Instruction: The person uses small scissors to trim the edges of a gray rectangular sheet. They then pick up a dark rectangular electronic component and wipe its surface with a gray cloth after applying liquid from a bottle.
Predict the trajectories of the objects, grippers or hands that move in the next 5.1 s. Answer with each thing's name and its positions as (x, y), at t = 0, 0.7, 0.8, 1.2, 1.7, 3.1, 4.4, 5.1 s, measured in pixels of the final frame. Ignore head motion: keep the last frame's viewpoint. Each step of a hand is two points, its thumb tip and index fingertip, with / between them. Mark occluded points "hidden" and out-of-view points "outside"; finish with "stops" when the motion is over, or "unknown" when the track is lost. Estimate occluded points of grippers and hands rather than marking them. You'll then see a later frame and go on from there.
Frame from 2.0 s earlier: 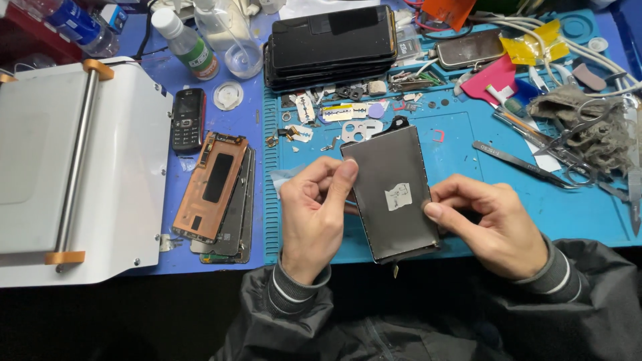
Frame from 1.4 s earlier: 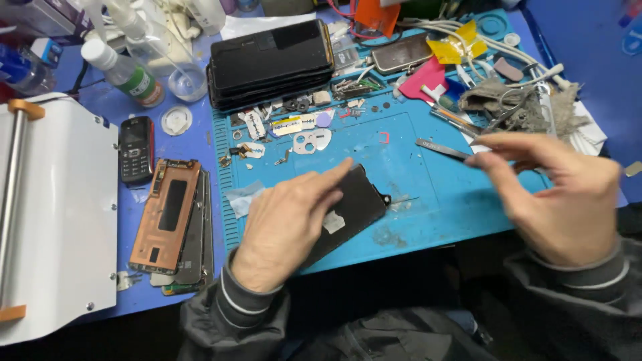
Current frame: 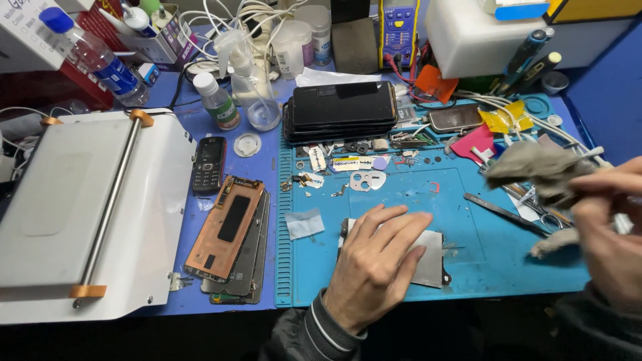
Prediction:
dark rectangular phone display panel with white sticker: (403, 257) (387, 236) stops
crumpled gray wiping cloth: (540, 170) (428, 234) (434, 234) (442, 266) (425, 292) (435, 280) (436, 266) (422, 271)
flat frayed gray cloth: (558, 242) (577, 260) stops
left hand: (420, 246)/(427, 218) (414, 241)/(411, 205) (404, 234)/(404, 212) (408, 251)/(410, 248) (416, 279)/(415, 278) (428, 264)/(428, 260) (432, 286)/(408, 215) (440, 284)/(408, 252)
right hand: (595, 188)/(575, 182) (450, 238)/(439, 210) (458, 234)/(441, 223) (440, 262)/(429, 239) (422, 298)/(430, 262) (434, 297)/(444, 249) (474, 280)/(473, 260) (447, 281)/(455, 260)

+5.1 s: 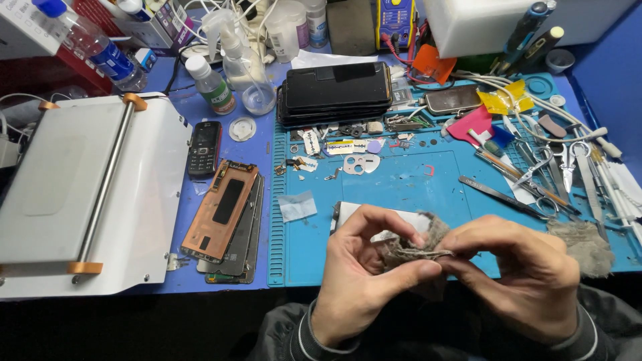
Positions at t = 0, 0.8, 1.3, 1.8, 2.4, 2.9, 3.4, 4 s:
crumpled gray wiping cloth: (419, 256) (417, 282) (368, 274) (309, 266) (287, 285) (237, 276) (203, 240) (202, 229)
clear plastic spray bottle: (250, 77) (250, 77) (250, 77) (250, 77) (250, 77) (237, 73) (217, 83) (315, 264)
left hand: (436, 267)/(404, 236) (430, 302)/(411, 233) (348, 275)/(348, 283) (256, 264)/(266, 287) (266, 265)/(278, 253) (211, 259)/(232, 265) (165, 235)/(197, 245) (173, 231)/(183, 273)
right hand: (444, 266)/(452, 245) (438, 278)/(441, 252) (390, 258)/(381, 233) (349, 219)/(346, 195) (341, 221)/(327, 197) (211, 61)/(222, 23) (224, 59)/(272, 69) (261, 251)/(276, 253)

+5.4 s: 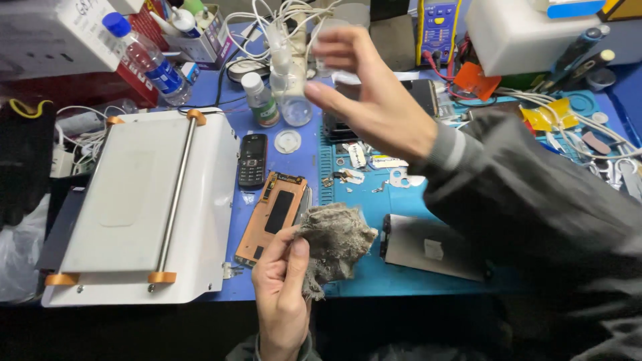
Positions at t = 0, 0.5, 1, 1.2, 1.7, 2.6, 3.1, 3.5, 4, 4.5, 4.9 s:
dark rectangular phone display panel with white sticker: (434, 248) (434, 248) (434, 248) (434, 248) (434, 248) (434, 248) (446, 252) (445, 258) (444, 260) stops
crumpled gray wiping cloth: (334, 244) (482, 245) (521, 283) (526, 296) (524, 269) (598, 243) (535, 265) (551, 263) (491, 283) (478, 240) (479, 242)
left hand: (301, 242)/(315, 231) (459, 240)/(468, 231) (502, 249)/(496, 271) (499, 258)/(493, 282) (506, 286)/(498, 269) (438, 258)/(443, 242) (472, 286)/(437, 231) (474, 280)/(429, 225) (465, 280)/(440, 230) (467, 283)/(440, 230) (468, 285)/(441, 232)
right hand: (310, 98)/(318, 52) (488, 234)/(485, 228) (525, 282)/(522, 279) (547, 295)/(540, 305) (550, 259)/(522, 261) (585, 237)/(580, 233) (542, 268)/(529, 257) (561, 265)/(546, 253) (510, 295)/(496, 283) (501, 262)/(482, 245) (504, 274)/(486, 252)

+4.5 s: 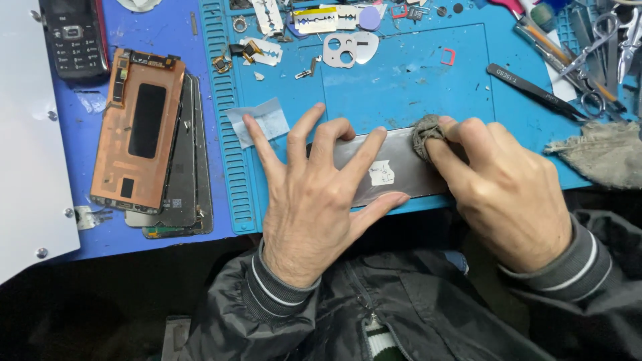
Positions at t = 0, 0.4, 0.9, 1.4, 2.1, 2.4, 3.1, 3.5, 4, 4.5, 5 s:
dark rectangular phone display panel with white sticker: (386, 168) (387, 169) (385, 171) (391, 186) (419, 213) (419, 213) (400, 229) (425, 225) (421, 228) (398, 227) (418, 217)
crumpled gray wiping cloth: (431, 135) (432, 137) (420, 176) (408, 175) (409, 146) (421, 137) (376, 147) (427, 140) (436, 141) (378, 150) (409, 145)
left hand: (410, 196)/(382, 130) (411, 200)/(382, 134) (411, 211)/(382, 130) (409, 212)/(379, 139) (417, 214)/(400, 141) (417, 213)/(393, 143) (418, 208)/(380, 116) (423, 215)/(379, 121) (420, 217)/(373, 123) (412, 209)/(367, 113) (394, 205)/(362, 114)
right hand: (455, 162)/(436, 142) (455, 176)/(438, 150) (448, 196)/(424, 166) (431, 205)/(410, 175) (423, 182)/(406, 151) (432, 180)/(415, 148) (397, 182)/(377, 152) (435, 181)/(414, 148) (456, 177)/(426, 148) (398, 183)/(380, 158) (363, 182)/(353, 170)

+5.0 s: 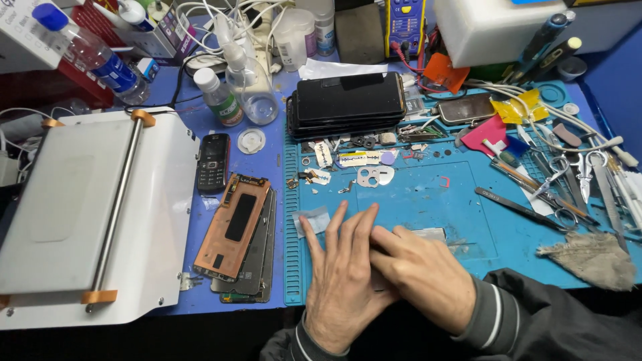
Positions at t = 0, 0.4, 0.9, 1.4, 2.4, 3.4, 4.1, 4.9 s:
dark rectangular phone display panel with white sticker: (401, 256) (404, 260) (403, 261) (407, 266) (404, 262) (395, 263) (400, 260) (391, 265)
crumpled gray wiping cloth: (418, 240) (437, 238) (436, 239) (450, 244) (442, 246) (362, 249) (368, 256) (388, 243)
left hand: (405, 281)/(374, 207) (418, 288)/(380, 216) (382, 291)/(353, 224) (385, 289)/(352, 227) (374, 292)/(375, 279) (360, 295)/(373, 281) (368, 295)/(371, 294) (361, 293)/(366, 294)
right hand: (381, 266)/(374, 256) (463, 268)/(434, 243) (466, 268)/(436, 239) (475, 272)/(451, 242) (484, 264)/(440, 244) (382, 266)/(366, 250) (387, 272)/(373, 262) (406, 258)/(394, 253)

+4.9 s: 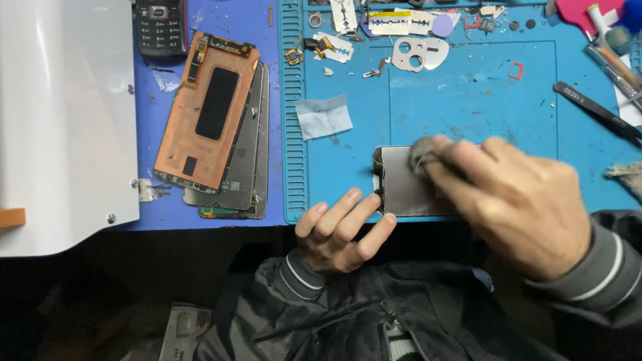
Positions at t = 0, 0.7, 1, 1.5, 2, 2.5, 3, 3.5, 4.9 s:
dark rectangular phone display panel with white sticker: (426, 185) (427, 180) (432, 168) (440, 168) (436, 172) (455, 179) (445, 185) (449, 183) (436, 166)
crumpled gray wiping cloth: (425, 156) (395, 142) (387, 142) (388, 151) (391, 134) (400, 215) (442, 235) (452, 222) (448, 197)
left hand: (382, 214)/(390, 217) (375, 234)/(378, 219) (379, 226)/(376, 212) (383, 226)/(377, 212) (379, 222)/(378, 215) (384, 236)/(381, 220) (380, 222)/(388, 221) (379, 222)/(385, 224) (375, 212)/(385, 201)
right hand: (448, 177)/(431, 169) (421, 161)/(411, 150) (408, 166)/(396, 153) (411, 172)/(399, 159) (411, 160)/(397, 147) (426, 235)/(409, 217) (494, 250)/(446, 234) (490, 248)/(453, 225) (466, 224)/(448, 204)

